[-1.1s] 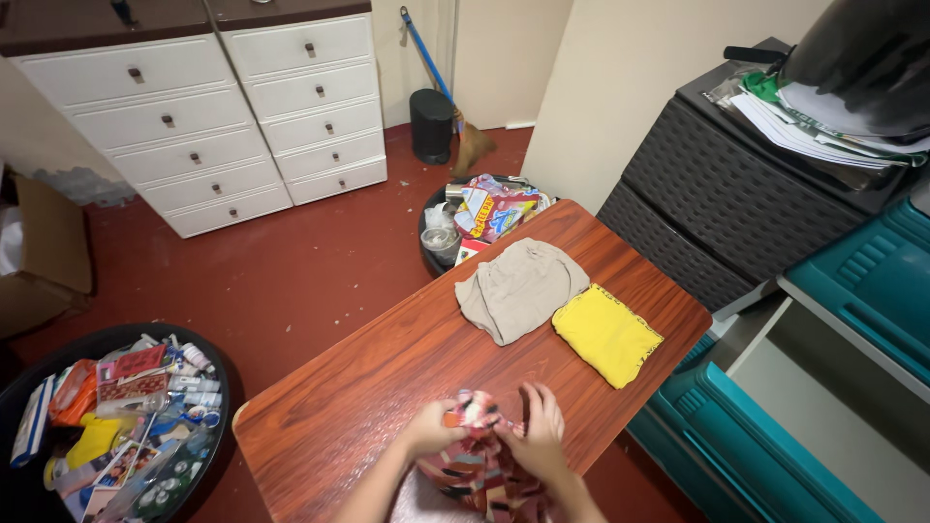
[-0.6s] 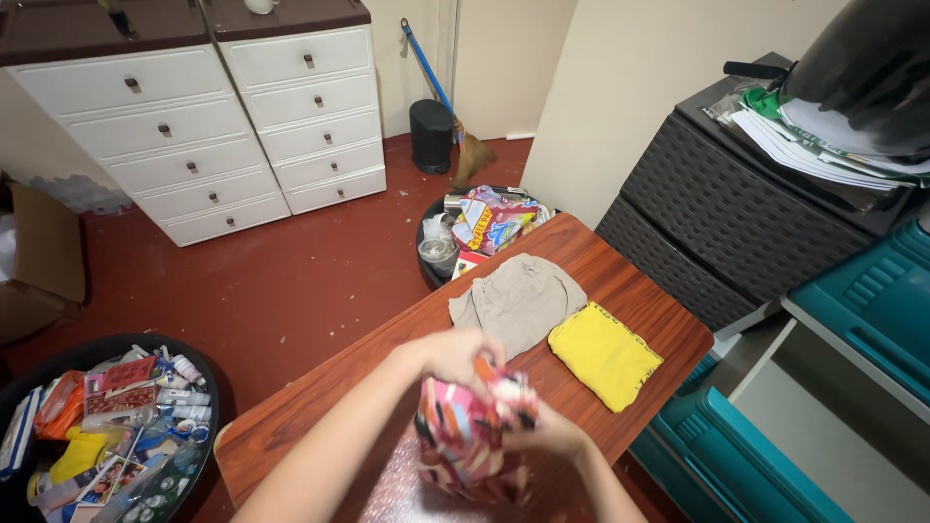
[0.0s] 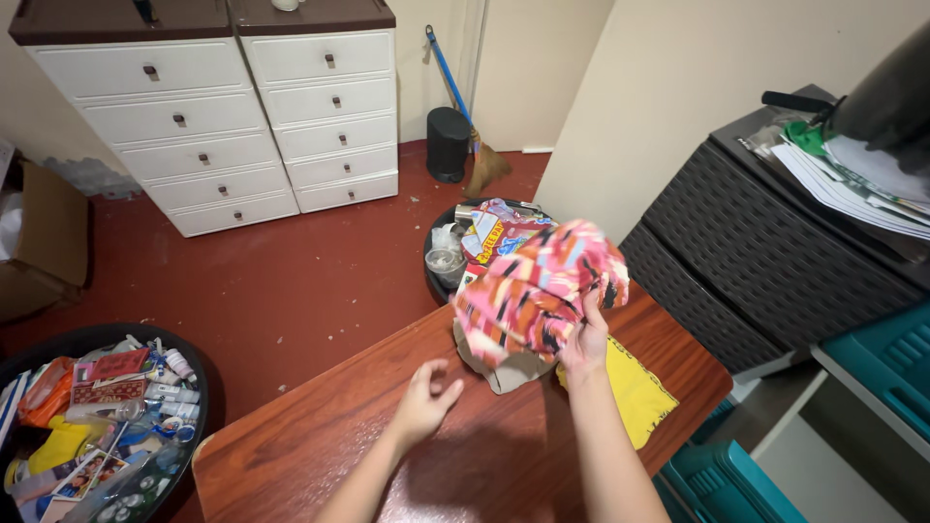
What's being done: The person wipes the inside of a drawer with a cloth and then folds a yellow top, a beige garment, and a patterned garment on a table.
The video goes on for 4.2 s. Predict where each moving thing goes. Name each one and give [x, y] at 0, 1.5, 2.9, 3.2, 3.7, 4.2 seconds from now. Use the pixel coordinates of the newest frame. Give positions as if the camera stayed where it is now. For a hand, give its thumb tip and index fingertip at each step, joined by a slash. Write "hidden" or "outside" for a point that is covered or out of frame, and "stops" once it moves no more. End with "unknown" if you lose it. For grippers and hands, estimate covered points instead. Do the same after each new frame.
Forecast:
pink multicolored patterned garment: [538, 293] [517, 329] hidden hidden hidden hidden
left hand: [460, 384]/[444, 363] [479, 491]/[482, 443] outside outside outside outside
right hand: [589, 291]/[567, 272] [492, 458]/[529, 417] outside outside outside outside

